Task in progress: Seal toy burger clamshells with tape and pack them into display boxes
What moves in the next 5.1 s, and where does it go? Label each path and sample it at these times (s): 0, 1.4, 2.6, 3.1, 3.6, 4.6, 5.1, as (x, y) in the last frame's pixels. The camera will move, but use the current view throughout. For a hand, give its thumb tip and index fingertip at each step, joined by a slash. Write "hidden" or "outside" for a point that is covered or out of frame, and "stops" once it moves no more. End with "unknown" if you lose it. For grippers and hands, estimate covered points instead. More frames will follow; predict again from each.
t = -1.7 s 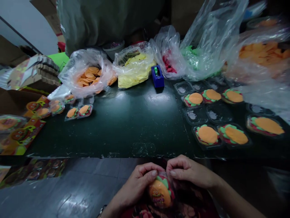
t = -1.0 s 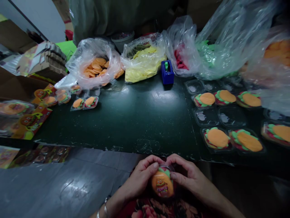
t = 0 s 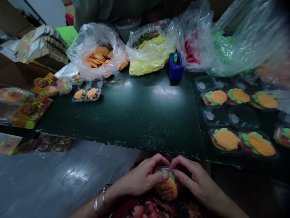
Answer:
toy burger in clear labeled clamshell: (166, 184) (158, 134) (150, 134) (154, 135) (156, 134) (156, 137) (156, 141)
left hand: (170, 180)/(171, 168) (158, 148)/(159, 124) (151, 134)/(153, 125) (158, 130)/(155, 125) (161, 138)/(157, 126) (160, 148)/(159, 129) (160, 154)/(159, 132)
right hand: (173, 171)/(173, 176) (170, 123)/(166, 123) (158, 130)/(158, 129) (158, 147)/(160, 129) (160, 145)/(164, 125) (161, 125)/(160, 129) (157, 127)/(165, 134)

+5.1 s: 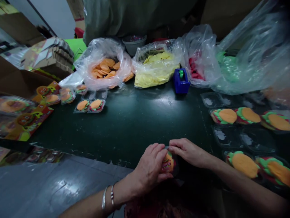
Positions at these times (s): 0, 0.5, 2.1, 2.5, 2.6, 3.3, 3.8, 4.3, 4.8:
toy burger in clear labeled clamshell: (167, 163) (162, 158) (191, 164) (199, 216) outside outside outside (181, 201) (166, 154)
left hand: (172, 180)/(169, 152) (163, 172)/(159, 141) (200, 174)/(190, 148) (201, 210)/(202, 202) (205, 211)/(204, 209) outside outside (172, 185)/(167, 184) (156, 146)/(153, 145)
right hand: (167, 147)/(176, 156) (169, 145)/(177, 155) (206, 167)/(203, 178) outside outside outside outside (188, 180)/(190, 184) (184, 161)/(179, 158)

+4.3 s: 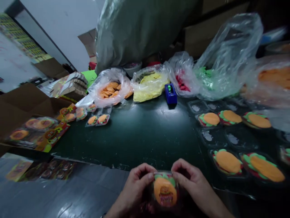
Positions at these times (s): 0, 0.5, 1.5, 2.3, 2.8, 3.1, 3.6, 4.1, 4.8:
toy burger in clear labeled clamshell: (165, 190) (154, 152) (164, 147) (154, 171) (175, 202) (181, 198) (179, 199) (174, 193) (163, 200)
left hand: (157, 175)/(156, 178) (145, 145)/(145, 147) (164, 162)/(163, 171) (154, 153)/(155, 158) (175, 213)/(177, 188) (184, 201)/(184, 193) (186, 206)/(184, 194) (180, 206)/(184, 194) outside/(171, 185)
right hand: (171, 172)/(174, 177) (166, 155)/(166, 156) (177, 148)/(175, 153) (166, 166)/(167, 175) unknown

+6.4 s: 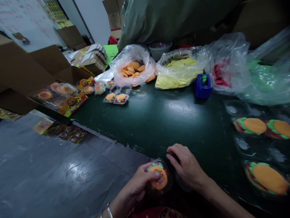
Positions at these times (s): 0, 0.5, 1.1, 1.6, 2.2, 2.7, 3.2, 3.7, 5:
toy burger in clear labeled clamshell: (158, 176) (158, 176) (159, 179) (164, 180) (154, 194) (175, 177) (188, 169) (189, 196) (198, 215)
left hand: (163, 175)/(163, 170) (163, 178)/(165, 172) (163, 180)/(166, 171) (167, 180)/(170, 172) (156, 211)/(160, 176) (180, 199)/(182, 166) (194, 187)/(190, 160) (190, 178)/(190, 180) (202, 199)/(205, 203)
right hand: (168, 154)/(167, 155) (159, 151)/(149, 144) (152, 149)/(145, 142) (145, 150)/(142, 145) (159, 147)/(156, 147) (190, 171)/(189, 179) (199, 164)/(197, 166) (194, 185)/(197, 187) (206, 204)/outside

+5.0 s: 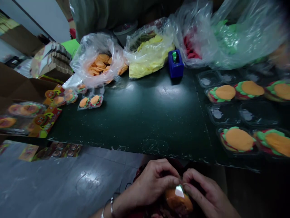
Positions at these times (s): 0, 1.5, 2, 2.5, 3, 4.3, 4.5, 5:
toy burger in clear labeled clamshell: (178, 198) outside (222, 211) (215, 207) (212, 203) (204, 195) (204, 193) (198, 193)
left hand: (180, 182)/(183, 185) (230, 203)/(228, 211) (224, 203)/(225, 198) (219, 199)/(217, 190) (212, 187)/(213, 190) (199, 173)/(201, 175) (200, 177)/(200, 177) (192, 176)/(193, 180)
right hand: (185, 184)/(189, 196) (231, 207)/(234, 213) (226, 199)/(227, 203) (217, 194)/(210, 186) (211, 186)/(210, 182) (206, 182)/(208, 188) (208, 180)/(204, 178) (213, 190)/(215, 201)

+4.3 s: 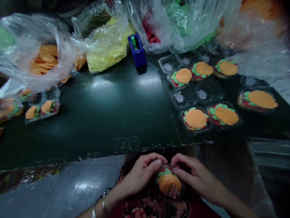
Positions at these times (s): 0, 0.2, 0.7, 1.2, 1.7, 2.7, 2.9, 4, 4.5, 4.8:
toy burger in clear labeled clamshell: (170, 182) (169, 181) (162, 184) (156, 182) (161, 189) (168, 192) (174, 193) (155, 166) (153, 165) (152, 163)
left hand: (164, 163)/(168, 163) (165, 167)/(167, 166) (156, 170)/(158, 173) (148, 163)/(148, 167) (156, 171)/(159, 173) (166, 178)/(168, 176) (171, 178)/(175, 179) (158, 170)/(161, 159) stops
right hand: (171, 169)/(174, 173) (172, 167)/(171, 165) (174, 176)/(179, 184) (166, 170)/(172, 176) (158, 170)/(161, 175) (169, 174)/(174, 180) (176, 175)/(180, 181) (160, 147)/(162, 150) (146, 141)/(136, 137) (150, 139)/(136, 134)

